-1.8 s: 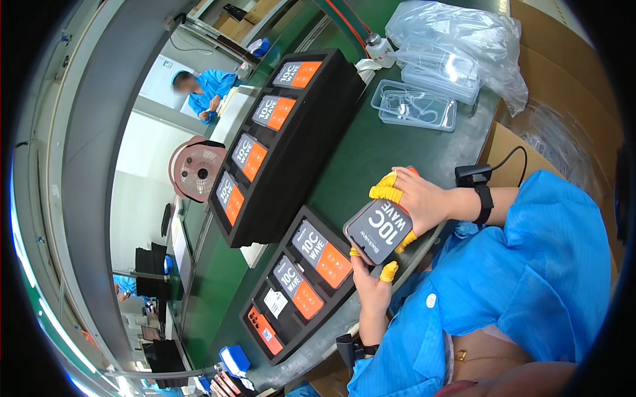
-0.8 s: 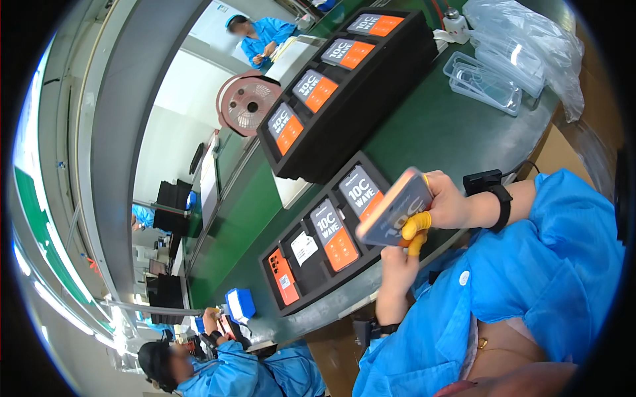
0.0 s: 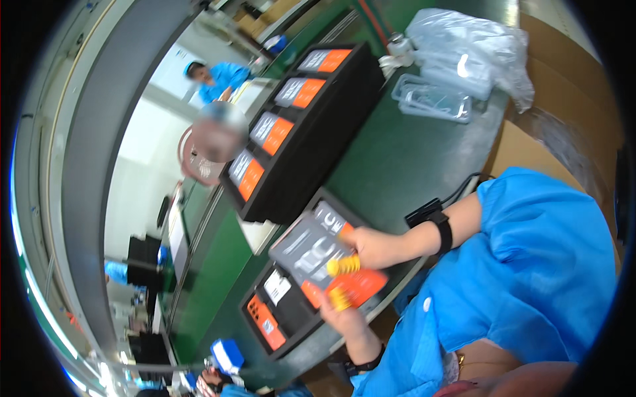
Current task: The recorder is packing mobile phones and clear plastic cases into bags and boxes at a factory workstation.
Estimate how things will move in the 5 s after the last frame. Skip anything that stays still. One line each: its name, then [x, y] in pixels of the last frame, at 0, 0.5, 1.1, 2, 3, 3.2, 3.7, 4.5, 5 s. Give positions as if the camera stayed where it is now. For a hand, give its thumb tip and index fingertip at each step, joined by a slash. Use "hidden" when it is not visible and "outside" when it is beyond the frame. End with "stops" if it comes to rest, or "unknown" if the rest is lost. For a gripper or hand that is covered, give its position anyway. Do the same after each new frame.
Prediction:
orange phone with 10C WAVE screen film: [326, 263] [284, 299] [288, 299] [288, 299] [288, 299] [288, 299] [288, 299] [288, 299] [298, 305]
orange phone with 10C WAVE screen film: [265, 322] [265, 322] [265, 310] [413, 192] [394, 216] [391, 224] [347, 236] [271, 319] [274, 337]
clear phone case: [429, 95] [433, 92] [438, 180] [432, 188] hidden hidden hidden hidden hidden
left hand: [334, 291]/[325, 277] [273, 316]/[277, 315] [267, 329]/[266, 337] [411, 228]/[378, 196] [397, 238]/[381, 230] [389, 247]/[375, 240] [372, 266]/[367, 261] [262, 344]/[260, 352] [268, 365]/[273, 358]
right hand: [337, 267]/[329, 246] [438, 110]/[441, 103] [445, 192]/[450, 181] [436, 186]/[431, 176] [412, 232]/[389, 181] [404, 227]/[394, 199] [347, 269]/[337, 249] [403, 201]/[399, 182] [372, 220]/[373, 200]

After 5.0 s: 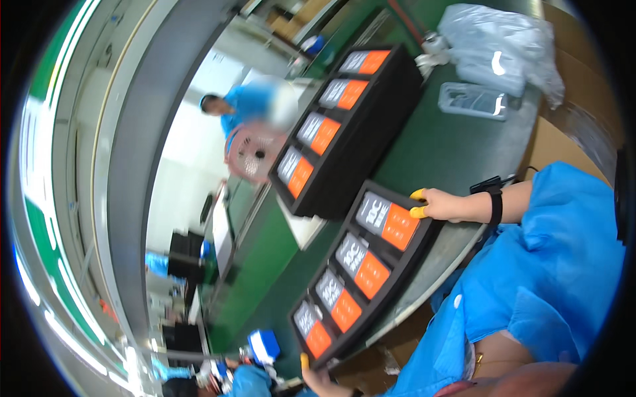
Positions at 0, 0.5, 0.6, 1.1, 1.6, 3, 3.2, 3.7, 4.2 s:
orange phone with 10C WAVE screen film: [338, 299] [279, 163] [284, 138] [312, 123] stops
orange phone with 10C WAVE screen film: [312, 330] [247, 218] [255, 187] [286, 164] stops
black foam phone tray: [354, 278] [294, 138] [296, 120] [327, 104] stops
clear plastic bag of cases: [502, 42] [502, 42] [502, 42] [502, 42] [500, 35] [496, 35] [499, 37] [502, 36] [509, 29]
left hand: [303, 357]/[308, 350] [239, 268]/[243, 257] [245, 231]/[248, 224] [299, 185]/[295, 195] [514, 106]/[498, 74] unknown
right hand: [412, 217]/[413, 197] [370, 37]/[364, 34] [361, 33]/[359, 32] [421, 18]/[419, 19] [544, 77]/[543, 74] [525, 50]/[523, 30] [526, 54]/[524, 35] [521, 50]/[518, 30] [527, 34]/[513, 12]

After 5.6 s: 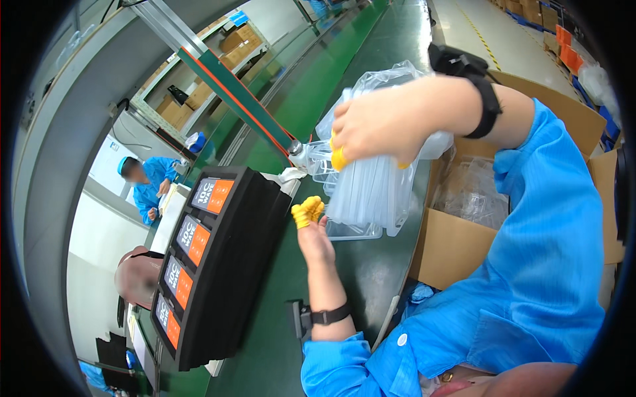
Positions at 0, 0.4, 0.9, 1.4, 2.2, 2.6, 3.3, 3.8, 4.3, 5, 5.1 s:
clear phone case: [353, 230] [346, 228] [337, 226] [329, 227] [321, 249] [324, 259] [326, 258] [328, 255] [322, 254] [320, 263] [320, 263]
clear plastic bag of cases: [383, 84] [383, 84] [383, 84] [383, 84] [392, 112] [381, 111] [381, 111] [383, 109] [402, 114] stops
stack of clear phone cases: [368, 179] [351, 206] [349, 188] [347, 220] stops
stack of clear phone cases: hidden hidden hidden hidden [387, 117] [383, 118] [378, 111] [380, 106] [374, 74] [327, 161] [324, 164]
left hand: [305, 207]/[313, 195] [349, 232]/[330, 220] [341, 225]/[344, 219] [332, 232]/[329, 224] [309, 253]/[304, 248] [311, 255]/[291, 260] [310, 252]/[293, 252] [311, 252]/[296, 248] [308, 245]/[293, 247] [305, 226]/[294, 223] [304, 207]/[298, 204]
right hand: [386, 156]/[347, 161] [325, 216]/[308, 221] [314, 219]/[312, 206] [349, 159]/[347, 147] [411, 132]/[414, 120] [402, 131]/[400, 113] [399, 113]/[402, 102] [396, 107]/[395, 92] [392, 63]/[372, 48] [347, 133]/[338, 132] [346, 134]/[336, 135]

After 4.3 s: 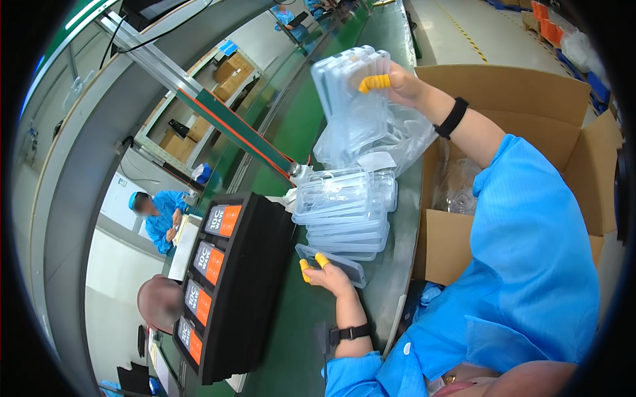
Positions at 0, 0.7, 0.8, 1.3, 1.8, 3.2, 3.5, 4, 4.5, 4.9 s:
clear phone case: [331, 265] [329, 272] [329, 272] [329, 272] [329, 272] [329, 272] [329, 272] [332, 254] [333, 251] [327, 262]
stack of clear phone cases: [352, 94] [324, 178] [321, 181] [325, 193] [332, 192] [332, 192] [332, 192] [347, 185] [343, 188] [329, 193]
left hand: [317, 258]/[304, 262] [311, 240]/[301, 238] [308, 222]/[303, 221] [274, 190]/[281, 195] [260, 222]/[249, 213] [371, 354]/[364, 357] [331, 279]/[308, 276] [346, 235]/[315, 240] [343, 234]/[315, 241] [336, 241]/[311, 248]
right hand: [366, 82]/[347, 70] [340, 151]/[332, 151] [338, 152]/[330, 153] [379, 137]/[379, 131] [377, 188]/[383, 170] [427, 381]/[406, 393] [318, 207]/[313, 178] [359, 174]/[364, 167] [328, 193]/[319, 183] [314, 196]/[309, 175]

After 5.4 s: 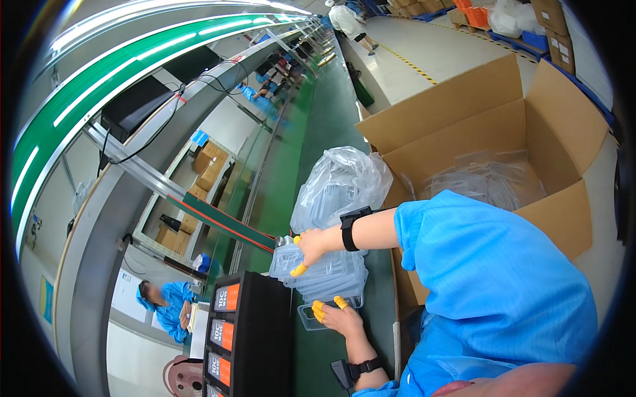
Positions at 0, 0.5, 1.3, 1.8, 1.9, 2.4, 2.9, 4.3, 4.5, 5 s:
clear phone case: [325, 315] [328, 314] [328, 314] [328, 314] [328, 314] [328, 314] [328, 314] [328, 314] [329, 318] [335, 372]
stack of clear phone cases: [308, 263] [314, 254] [316, 244] stops
left hand: [337, 298]/[317, 302] [336, 314]/[311, 319] [363, 376]/[358, 355] outside/[394, 378] outside/[390, 383] outside outside/[359, 380] outside outside outside
right hand: [302, 273]/[307, 246] [285, 241]/[288, 226] [365, 356]/[345, 339] outside outside outside outside [254, 314]/[254, 301] [322, 336]/[320, 321] [356, 370]/[350, 370]

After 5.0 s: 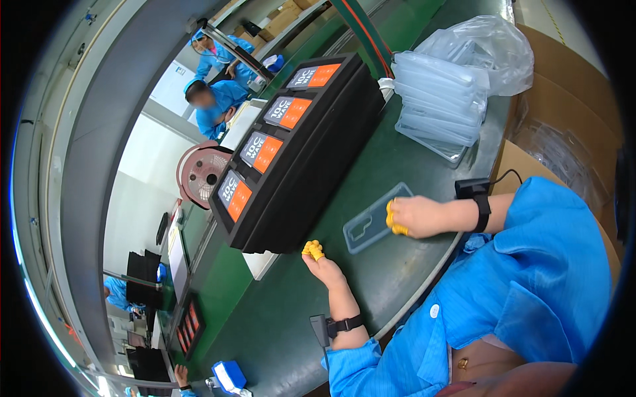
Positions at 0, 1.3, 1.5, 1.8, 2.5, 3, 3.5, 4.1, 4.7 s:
clear phone case: [379, 218] [370, 238] [370, 238] [370, 238] [370, 238] [370, 238] [370, 238] [370, 238] [369, 228]
black foam phone tray: [189, 326] [189, 326] [189, 326] [189, 326] [189, 326] [189, 326] [189, 326] [199, 300] [206, 298]
left hand: [315, 248]/[313, 241] [256, 298]/[249, 296] [261, 291]/[255, 286] [276, 268]/[267, 261] [276, 255]/[269, 253] [268, 259]/[262, 256] [249, 280]/[240, 275] [228, 288]/[213, 290] [232, 310]/[225, 310]
right hand: [401, 229]/[395, 225] [383, 220]/[378, 210] [383, 215]/[381, 211] [379, 213]/[377, 210] [370, 125]/[370, 120] [360, 142]/[360, 133] [369, 135]/[366, 134] [366, 191]/[375, 182] [367, 233]/[363, 217]

